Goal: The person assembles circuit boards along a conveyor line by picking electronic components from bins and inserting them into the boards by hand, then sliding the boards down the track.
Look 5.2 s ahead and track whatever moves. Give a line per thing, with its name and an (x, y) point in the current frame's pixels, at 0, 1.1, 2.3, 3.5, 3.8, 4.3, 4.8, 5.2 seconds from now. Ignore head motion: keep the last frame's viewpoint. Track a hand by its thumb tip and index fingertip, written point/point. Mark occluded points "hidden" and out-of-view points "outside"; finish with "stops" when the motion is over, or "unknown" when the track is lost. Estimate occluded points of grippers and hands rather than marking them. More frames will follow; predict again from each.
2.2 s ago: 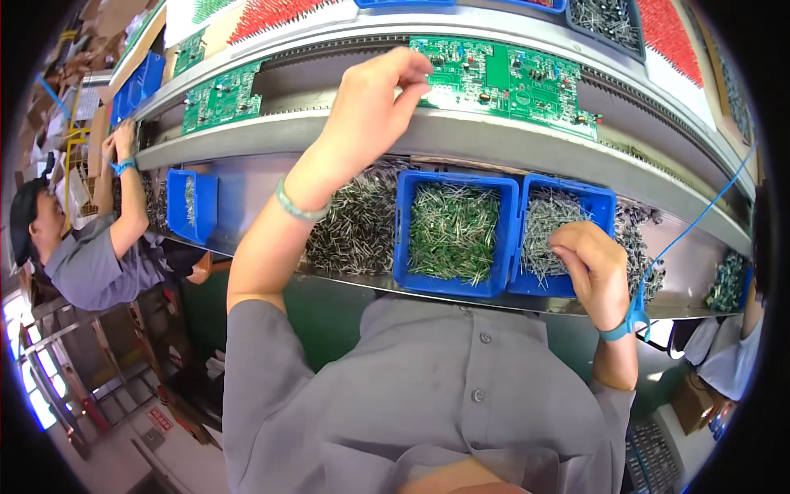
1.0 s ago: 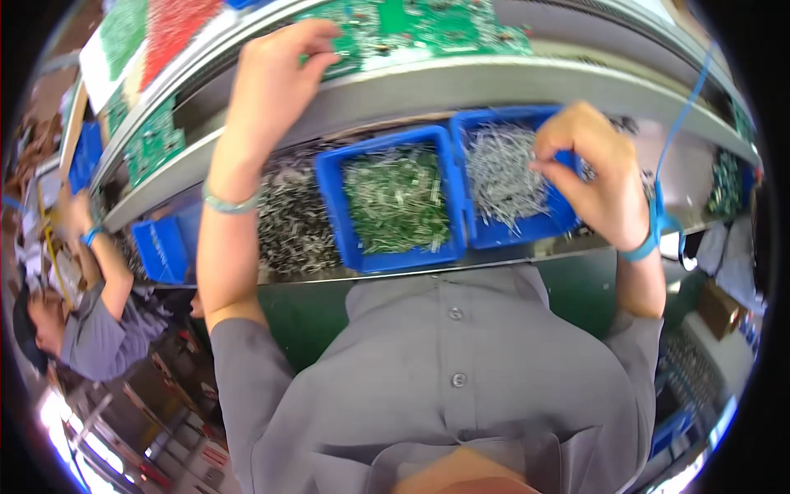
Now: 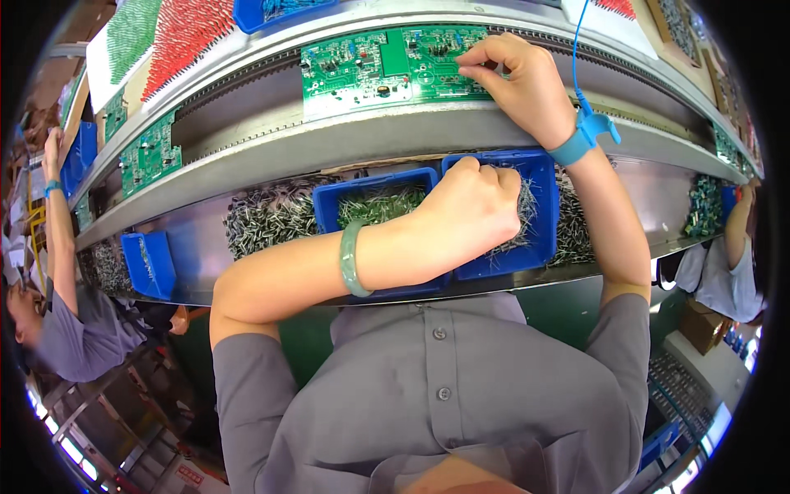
green circuit board: (397, 67) (397, 67) (397, 67) (397, 67) (397, 67) (397, 67) (453, 59) (629, 87)
green circuit board: (148, 154) (148, 154) (148, 154) (148, 154) (148, 154) (147, 158) (167, 143) (268, 97)
left hand: (482, 211)/(477, 208) (478, 237)/(480, 227) (339, 81)/(340, 68) (336, 89)/(338, 79) (335, 95)/(337, 79) (126, 154)/(110, 168) (133, 155)/(127, 174) (205, 128)/(190, 121)
right hand: (466, 69)/(462, 57) (463, 72)/(459, 62) (477, 108)/(463, 79) (491, 187)/(481, 162) (490, 186)/(479, 162) (391, 176)/(396, 161) (347, 112)/(354, 107) (617, 110)/(600, 94)

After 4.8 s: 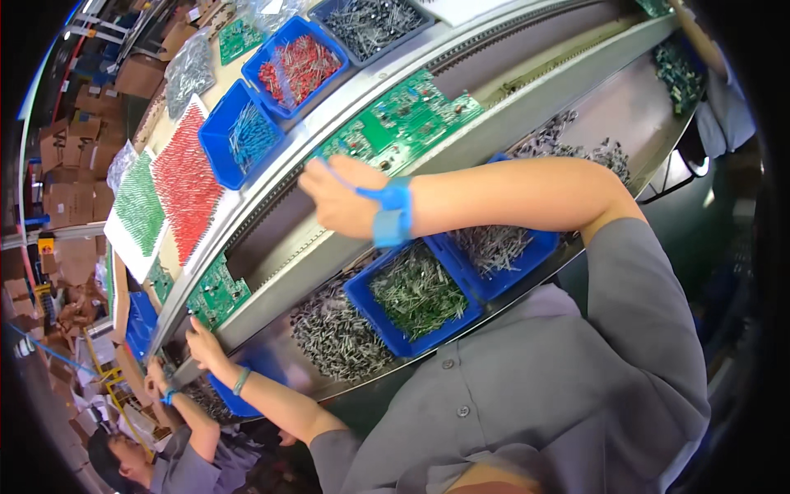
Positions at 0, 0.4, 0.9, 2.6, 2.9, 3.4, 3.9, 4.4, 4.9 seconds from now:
green circuit board: (389, 130) (538, 34) (591, 18) stops
green circuit board: (216, 293) (278, 230) (340, 175) stops
left hand: (191, 311)/(192, 328) (243, 273)/(228, 271) (310, 241)/(279, 227) (214, 213)/(208, 214) (236, 203)/(230, 202) (341, 190)/(335, 188) (340, 190)/(336, 190) (343, 189)/(340, 189) (367, 184)/(354, 189)
right hand: (341, 215)/(344, 208) (542, 65)/(521, 62) outside (433, 118)/(427, 112) (429, 122)/(422, 116) (436, 128)/(432, 117) (434, 127)/(430, 115) (435, 126)/(429, 112) (315, 103)/(309, 100)

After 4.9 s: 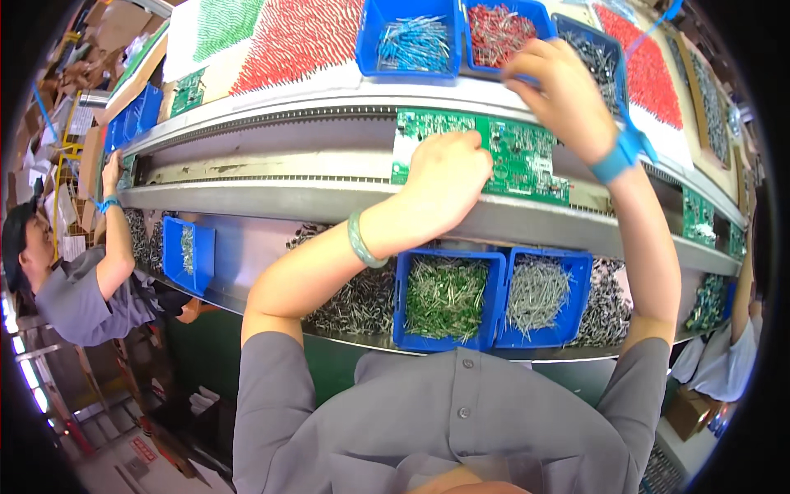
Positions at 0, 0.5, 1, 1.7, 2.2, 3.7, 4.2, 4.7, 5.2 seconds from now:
left hand: (483, 177)/(470, 171) (440, 172)/(425, 165) (415, 54)/(405, 34) (405, 38)/(407, 30) (406, 53)/(398, 51) (416, 58)/(412, 43) (438, 127)/(437, 107) (429, 126)/(434, 107) (428, 128)/(428, 110)
right hand: (513, 82)/(512, 75) (410, 28)/(409, 28) (417, 25)/(420, 20) (557, 98)/(548, 88) (546, 137)/(545, 125) (530, 137)/(532, 128) (535, 79)/(533, 73) (518, 47)/(518, 38) (512, 32)/(518, 31)

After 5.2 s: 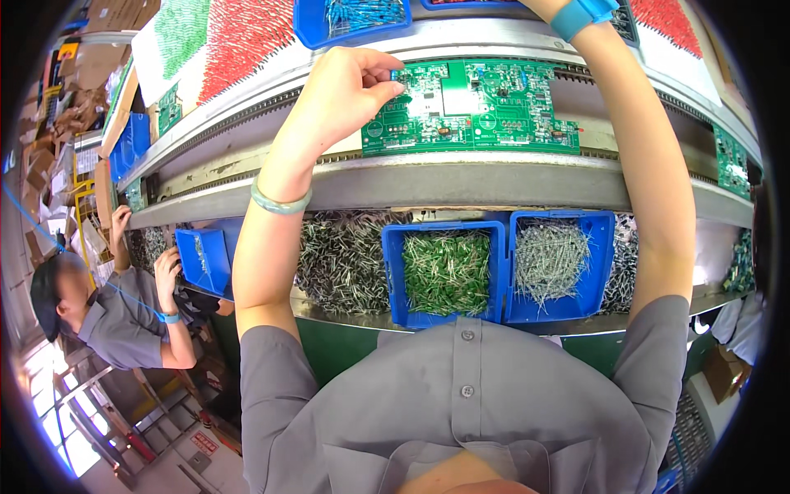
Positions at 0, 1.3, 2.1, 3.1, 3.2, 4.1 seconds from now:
left hand: (400, 87)/(398, 67) (420, 49)/(419, 45) (454, 102)/(455, 94) (417, 71)/(418, 59) (420, 73)/(423, 57) (422, 82)/(428, 68)
right hand: outside outside (554, 75)/(546, 64) (547, 87)/(540, 77) stops

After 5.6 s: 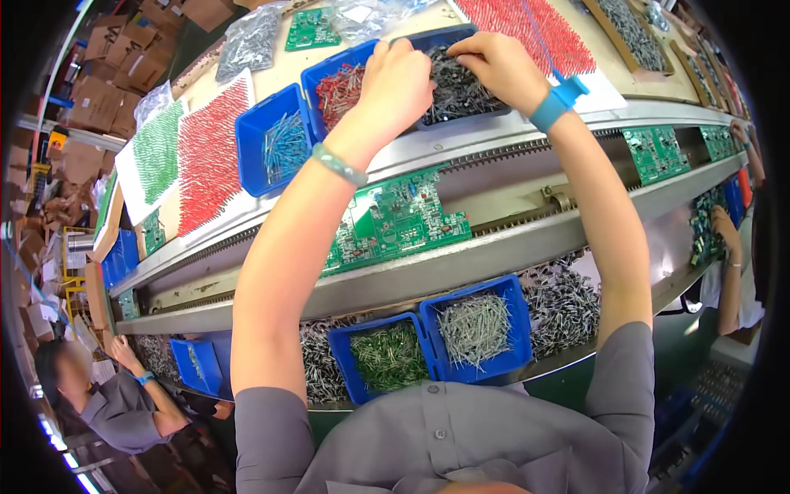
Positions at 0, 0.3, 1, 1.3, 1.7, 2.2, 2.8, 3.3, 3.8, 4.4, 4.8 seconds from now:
left hand: (424, 83)/(420, 73) (425, 69)/(420, 60) (429, 72)/(428, 69) (432, 67)/(431, 62) (378, 133)/(381, 122) (323, 237)/(325, 225) (328, 220)/(329, 210) (333, 218)/(331, 209) (340, 215)/(336, 211) (341, 222)/(342, 214) (346, 222)/(345, 220)
right hand: (460, 61)/(452, 51) (472, 136)/(464, 125) (449, 193)/(438, 187) (448, 192)/(440, 187) (438, 193)/(435, 188) (436, 195)/(433, 189) (553, 265)/(548, 248) (554, 301)/(548, 285) (553, 292)/(547, 282) (558, 288)/(553, 281) (574, 273)/(571, 271)

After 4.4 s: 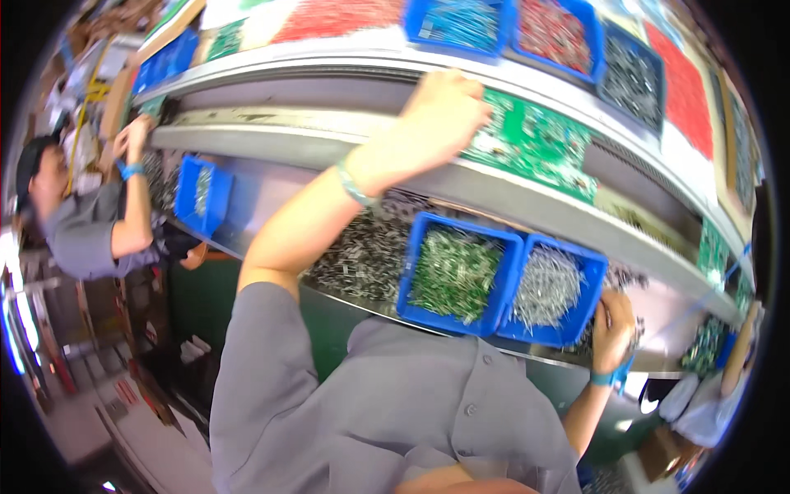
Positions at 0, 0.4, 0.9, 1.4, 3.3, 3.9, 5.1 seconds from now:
left hand: (476, 120)/(479, 114) (486, 123)/(486, 120) (382, 250)/(389, 244) (389, 256)/(398, 241) (443, 103)/(450, 97) (441, 109)/(446, 106) (452, 116)/(456, 108)
right hand: (604, 303)/(604, 295) (631, 298)/(630, 295) (573, 144)/(571, 130) (570, 143)/(565, 127) (594, 322)/(595, 313) stops

